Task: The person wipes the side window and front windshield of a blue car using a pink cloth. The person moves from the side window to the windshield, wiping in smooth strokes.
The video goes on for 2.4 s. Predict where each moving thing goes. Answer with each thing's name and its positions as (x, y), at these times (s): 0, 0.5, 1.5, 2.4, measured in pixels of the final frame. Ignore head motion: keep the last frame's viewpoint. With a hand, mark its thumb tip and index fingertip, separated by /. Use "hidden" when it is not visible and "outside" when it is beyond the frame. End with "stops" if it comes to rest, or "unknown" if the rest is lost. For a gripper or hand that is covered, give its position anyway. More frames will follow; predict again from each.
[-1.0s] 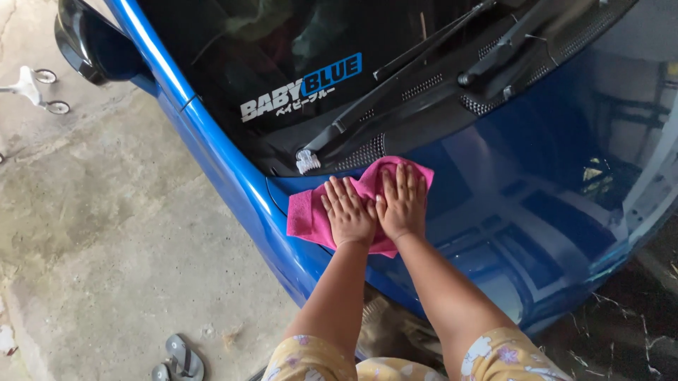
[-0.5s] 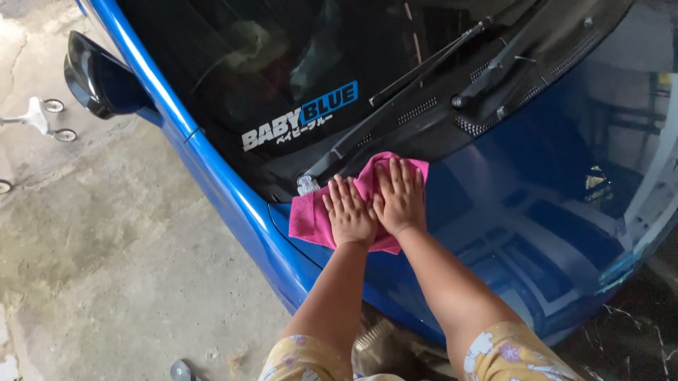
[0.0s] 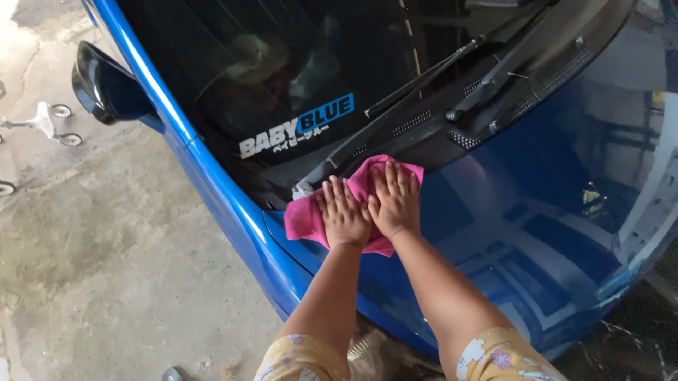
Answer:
pink cloth: (355, 205) (377, 235) (429, 210) (450, 221)
left hand: (364, 204)/(344, 179) (386, 229)/(359, 211) (441, 210)/(433, 183) (469, 219)/(458, 190)
right hand: (370, 197)/(373, 169) (391, 224)/(394, 197) (451, 204)/(464, 179) (475, 216)/(491, 195)

